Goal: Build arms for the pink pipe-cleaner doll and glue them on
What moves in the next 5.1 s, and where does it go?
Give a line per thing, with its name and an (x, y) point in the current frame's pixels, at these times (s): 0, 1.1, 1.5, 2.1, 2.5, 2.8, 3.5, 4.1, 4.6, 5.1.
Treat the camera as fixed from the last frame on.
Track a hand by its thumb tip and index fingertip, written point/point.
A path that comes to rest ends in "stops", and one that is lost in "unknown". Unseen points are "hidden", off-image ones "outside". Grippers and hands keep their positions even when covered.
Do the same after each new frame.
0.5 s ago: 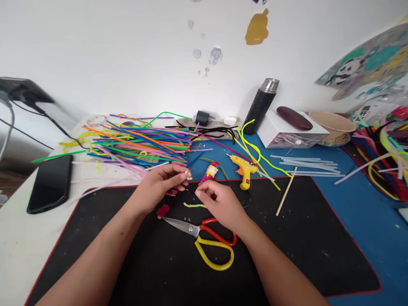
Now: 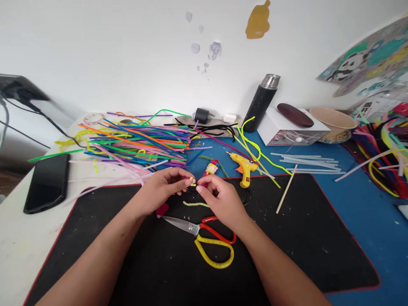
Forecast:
small pink pipe-cleaner doll arm with pale tip: (193, 181) (190, 180) (194, 185) (194, 185) (194, 186) (194, 187) (194, 189) (195, 188) (195, 189) (193, 191)
left hand: (194, 180)/(194, 180) (193, 179)/(192, 180) (195, 184)/(195, 184) (197, 186)/(195, 183) (197, 186)/(191, 183) (197, 186)/(192, 184) (197, 186)/(190, 185) (198, 187)/(196, 188) (198, 188)/(196, 190) (197, 190)/(194, 192)
right hand: (198, 187)/(198, 187) (198, 188)/(197, 192) (198, 186)/(198, 190) (200, 185)/(199, 188) (195, 192)/(194, 180) stops

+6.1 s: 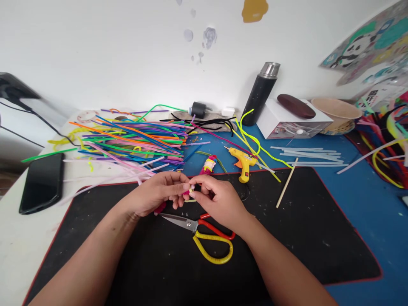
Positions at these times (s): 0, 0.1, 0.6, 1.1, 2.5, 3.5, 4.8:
left hand: (195, 186)/(191, 191) (195, 187)/(191, 191) (195, 189)/(191, 193) (194, 188)/(192, 190) (192, 187)/(192, 188) (186, 175)/(193, 172) (192, 186)/(193, 187)

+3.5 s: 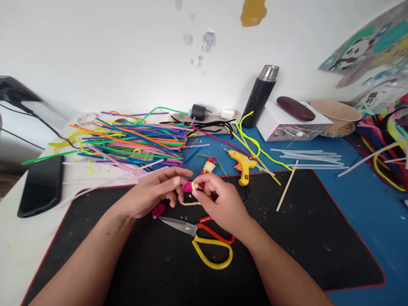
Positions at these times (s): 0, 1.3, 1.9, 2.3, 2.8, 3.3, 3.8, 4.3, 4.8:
small pink pipe-cleaner doll arm with pale tip: (191, 187) (190, 188) (190, 190) (190, 193) (190, 191) (180, 170) (188, 176) (193, 184) (194, 186)
left hand: (185, 179)/(192, 175) (191, 190)/(193, 191) (190, 191)/(193, 192) (192, 192)/(192, 196) (190, 189)/(192, 191) (185, 172)/(180, 170) (192, 180)/(186, 176) (198, 189)/(193, 186) (196, 186)/(192, 188)

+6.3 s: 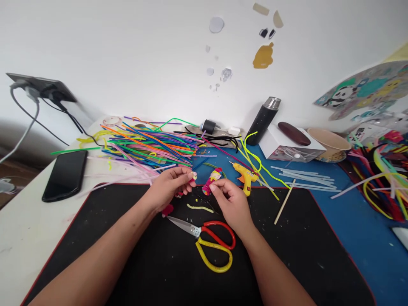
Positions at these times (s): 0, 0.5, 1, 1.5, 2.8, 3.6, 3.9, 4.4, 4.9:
small pink pipe-cleaner doll arm with pale tip: (194, 176) (190, 173) (192, 176) (196, 182) (192, 182) (180, 162) stops
yellow hot glue gun: (246, 175) (246, 175) (243, 174) (246, 175) (213, 158) (223, 162) (223, 168) (215, 172) (215, 172)
left hand: (198, 174)/(193, 179) (193, 171)/(189, 176) (195, 173)/(192, 178) (199, 180)/(197, 182) (192, 178)/(194, 179) (180, 160)/(181, 166) (180, 158)/(178, 163) (182, 160)/(179, 164) (182, 161)/(180, 164)
right hand: (212, 186)/(211, 190) (247, 186)/(249, 188) (240, 183)/(248, 183) (247, 182)/(254, 187) (207, 174)/(219, 179) (219, 169)/(211, 167) (219, 174)/(210, 179) (210, 179)/(206, 189) (211, 179)/(212, 198)

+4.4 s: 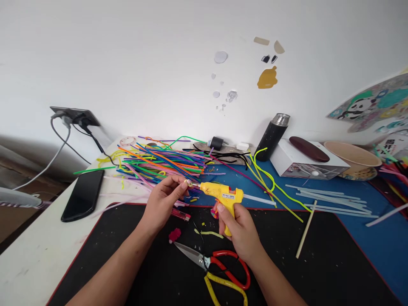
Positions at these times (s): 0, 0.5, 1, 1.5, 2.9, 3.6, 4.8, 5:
small pink pipe-cleaner doll arm with pale tip: (189, 183) (190, 183) (190, 184) (190, 183) (189, 182) (168, 170) (187, 183) (189, 184)
yellow hot glue gun: (224, 195) (224, 195) (224, 195) (224, 195) (224, 195) (233, 190) (250, 199) (249, 199)
left hand: (189, 182)/(187, 185) (190, 183)/(187, 186) (190, 184)/(188, 186) (191, 184)/(188, 186) (190, 183)/(187, 185) (167, 169)/(165, 171) (187, 182)/(185, 186) (189, 184)/(188, 189)
right hand: (219, 203)/(214, 213) (219, 203)/(221, 224) (219, 203)/(221, 225) (218, 204)/(223, 227) (217, 203)/(221, 224) (228, 194)/(220, 202) (256, 199)/(253, 215) (250, 217)/(254, 226)

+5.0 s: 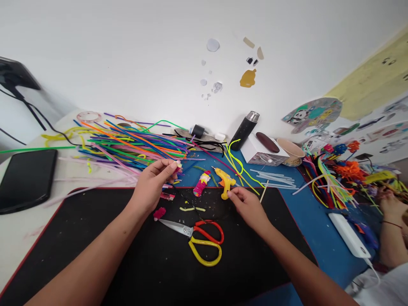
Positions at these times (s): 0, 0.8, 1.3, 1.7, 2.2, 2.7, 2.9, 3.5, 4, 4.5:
small pink pipe-cleaner doll arm with pale tip: (178, 165) (179, 167) (181, 168) (182, 168) (186, 174) (192, 181) stops
tiny yellow pipe-cleaner snippet: (186, 201) hidden hidden hidden hidden (193, 180) (194, 180) (195, 182) stops
left hand: (179, 164)/(176, 170) (181, 166)/(179, 170) (181, 166)/(180, 171) (182, 166)/(180, 171) (187, 172)/(185, 176) (194, 177)/(189, 183) stops
right hand: (226, 192)/(228, 199) (190, 203)/(186, 203) (189, 203)/(186, 200) (189, 202)/(187, 203) (195, 187)/(193, 190) (197, 182)/(195, 184) (198, 182)/(196, 185) (198, 184)/(196, 186) (199, 184)/(196, 186) (200, 184)/(199, 186)

